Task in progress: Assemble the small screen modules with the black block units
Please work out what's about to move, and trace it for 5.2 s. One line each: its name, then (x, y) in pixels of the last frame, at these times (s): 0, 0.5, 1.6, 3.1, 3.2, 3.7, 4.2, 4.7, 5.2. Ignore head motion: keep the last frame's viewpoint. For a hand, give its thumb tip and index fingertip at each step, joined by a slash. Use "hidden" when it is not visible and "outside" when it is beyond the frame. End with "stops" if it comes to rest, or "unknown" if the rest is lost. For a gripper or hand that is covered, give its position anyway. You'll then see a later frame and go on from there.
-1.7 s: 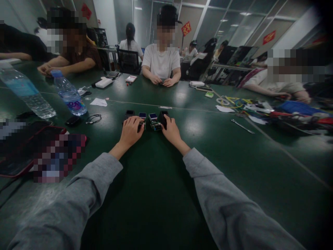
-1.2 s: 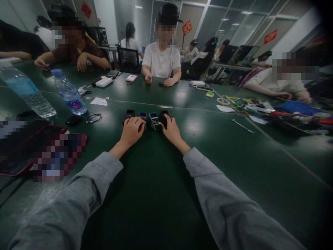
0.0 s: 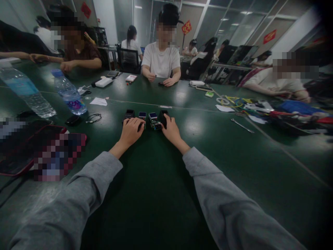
left hand: (143, 125)/(145, 123) (143, 125)/(145, 124) (142, 125)/(144, 124) (136, 121)/(139, 119) stops
right hand: (162, 124)/(165, 114) (162, 124)/(165, 114) (162, 124)/(165, 114) (162, 124)/(165, 114) (162, 124)/(165, 114) (160, 126)/(162, 116) (160, 134)/(163, 122) (160, 131)/(164, 120) (167, 126)/(170, 119)

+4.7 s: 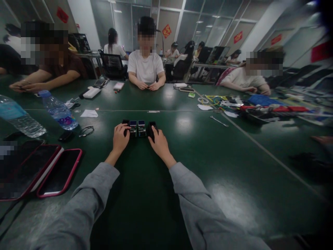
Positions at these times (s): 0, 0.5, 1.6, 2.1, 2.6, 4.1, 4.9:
small screen module on green board: (142, 128) (142, 128) (142, 128) (142, 128) (142, 128) (148, 131) (147, 133)
black block housing: (151, 130) (154, 128) (150, 128) (193, 146) (263, 174) stops
right hand: (150, 137)/(153, 126) (155, 132)/(158, 125) (154, 134)/(156, 124) unknown

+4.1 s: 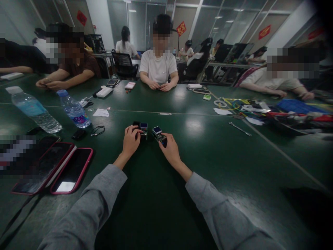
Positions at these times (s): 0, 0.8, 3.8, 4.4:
small screen module on green board: (159, 135) (158, 137) (273, 179) (133, 164)
black block housing: (307, 206) (307, 206) (270, 182) (134, 165)
right hand: (161, 142)/(162, 134) (164, 138)/(163, 134) (264, 182)/(274, 174) (165, 151)/(163, 141)

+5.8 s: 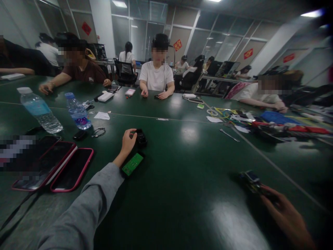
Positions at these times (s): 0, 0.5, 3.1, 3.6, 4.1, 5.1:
black block housing: (140, 138) (142, 140) hidden (258, 174) (148, 143) (144, 141)
small screen module on green board: (253, 182) (279, 191) (279, 191) (279, 191) (279, 191) (145, 140)
left hand: (136, 133)/(136, 130) (140, 135)/(139, 130) (141, 133)/(141, 133) (140, 134)/(141, 132) (138, 132)/(140, 131) (145, 139)/(145, 132)
right hand: (259, 197)/(260, 189) (230, 175)/(240, 165) unknown

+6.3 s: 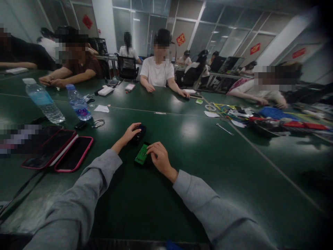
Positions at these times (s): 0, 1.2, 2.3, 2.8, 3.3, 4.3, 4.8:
small screen module on green board: (142, 154) (141, 154) (141, 155) (140, 155) (141, 155) (144, 154) (155, 137)
black block housing: (142, 157) (142, 157) (141, 158) (140, 158) (141, 157) (148, 144) (155, 134)
left hand: (141, 130)/(141, 124) (141, 129)/(142, 124) (141, 129)/(142, 123) (142, 129)/(142, 124) (142, 129)/(143, 124) (140, 126)/(142, 127) (137, 123)/(137, 122)
right hand: (152, 151)/(147, 155) (151, 151)/(147, 154) (151, 151)/(147, 153) (151, 151)/(147, 154) (151, 150)/(147, 153) (143, 159)/(138, 151) (151, 141)/(153, 131)

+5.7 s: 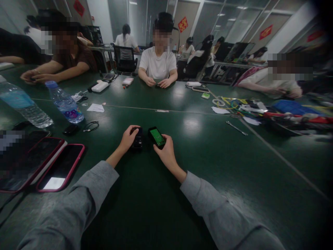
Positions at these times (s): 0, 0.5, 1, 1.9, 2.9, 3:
small screen module on green board: (157, 137) (168, 131) (161, 132) hidden (144, 129) (144, 128)
black block housing: (157, 138) (171, 134) (165, 136) (157, 139) (171, 133) (172, 131)
left hand: (138, 129)/(140, 127) (137, 129)/(139, 127) (135, 128)/(136, 124) (149, 133)/(150, 134) (136, 123)/(138, 124) (135, 123)/(138, 124)
right hand: (155, 145)/(162, 135) (168, 135)/(177, 127) (161, 138)/(169, 128) (156, 143)/(157, 133) (164, 139)/(175, 126) (166, 136)/(180, 123)

